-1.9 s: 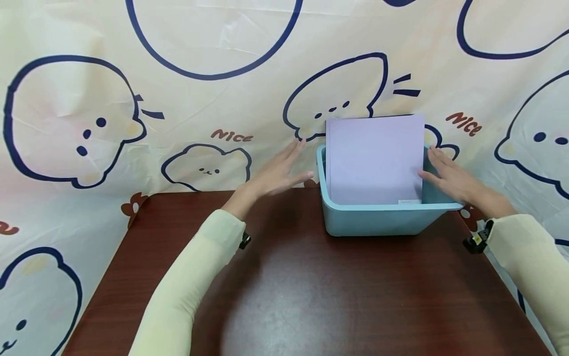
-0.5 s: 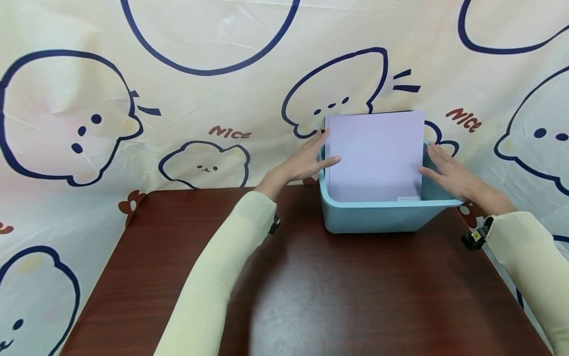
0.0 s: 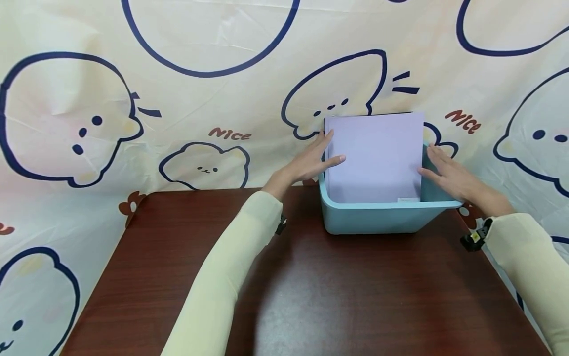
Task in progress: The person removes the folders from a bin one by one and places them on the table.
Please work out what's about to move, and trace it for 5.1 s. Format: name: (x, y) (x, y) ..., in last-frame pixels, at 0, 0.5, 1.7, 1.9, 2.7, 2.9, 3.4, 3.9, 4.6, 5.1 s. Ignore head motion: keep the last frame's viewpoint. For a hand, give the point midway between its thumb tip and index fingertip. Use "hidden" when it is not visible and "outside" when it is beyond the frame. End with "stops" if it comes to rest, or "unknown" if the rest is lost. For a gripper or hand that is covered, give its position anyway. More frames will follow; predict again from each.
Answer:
left hand: (333, 143) (336, 146) (334, 135) (337, 133) (340, 133) (340, 134) (339, 137) (346, 149) stops

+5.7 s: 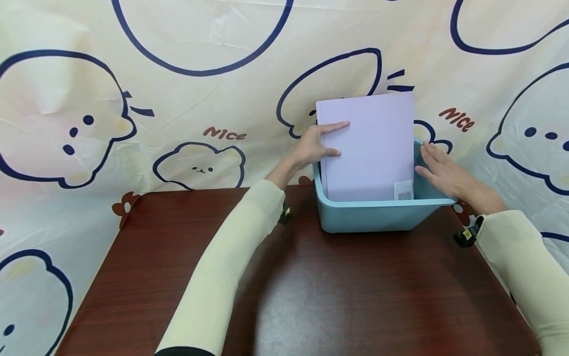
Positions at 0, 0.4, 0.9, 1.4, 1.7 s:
lavender folder: (366, 153) (363, 146) (356, 132) (344, 114) (337, 97)
left hand: (339, 139) (336, 130) (328, 120) (313, 104) (300, 87)

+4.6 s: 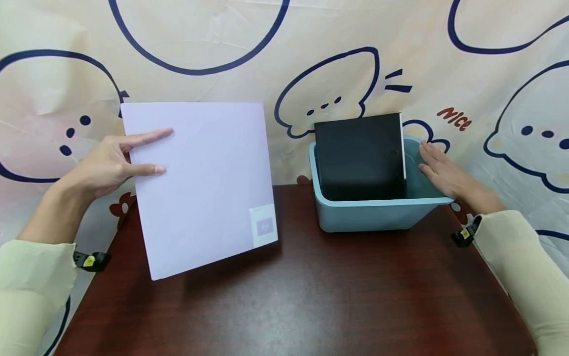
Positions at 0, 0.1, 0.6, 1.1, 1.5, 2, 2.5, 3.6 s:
lavender folder: (203, 186) (199, 191) (187, 205) (182, 217) (177, 224) (171, 230) (166, 237) (159, 236)
left hand: (161, 151) (160, 155) (150, 169) (150, 180) (148, 187) (149, 193) (145, 202) (137, 199)

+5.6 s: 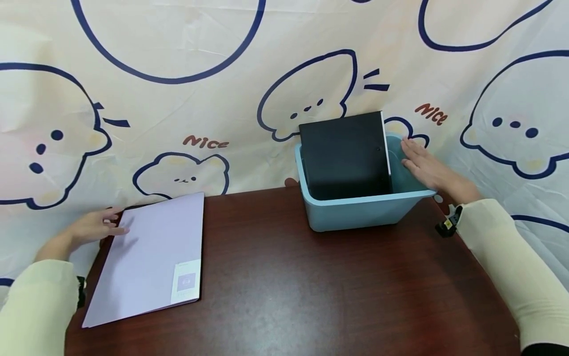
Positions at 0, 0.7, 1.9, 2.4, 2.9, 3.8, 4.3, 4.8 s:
left hand: (119, 219) (140, 205) (177, 195) (189, 193) (202, 190) (225, 178) (241, 170) (249, 165)

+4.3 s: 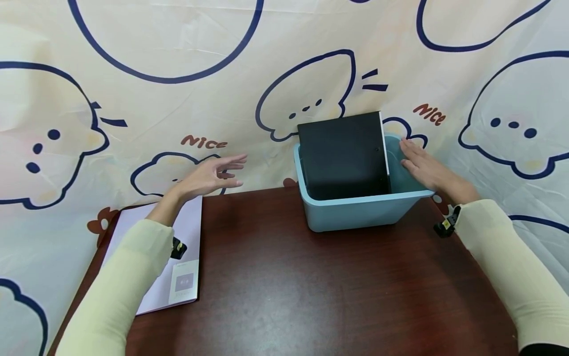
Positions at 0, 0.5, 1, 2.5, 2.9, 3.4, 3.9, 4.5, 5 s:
black folder: (343, 159) (343, 159) (343, 159) (343, 159) (343, 159) (343, 159) (348, 160) (351, 159) (355, 158)
left hand: (239, 170) (248, 165) (258, 160) (286, 138) (293, 134) (300, 133) (306, 134) (320, 141) (329, 148)

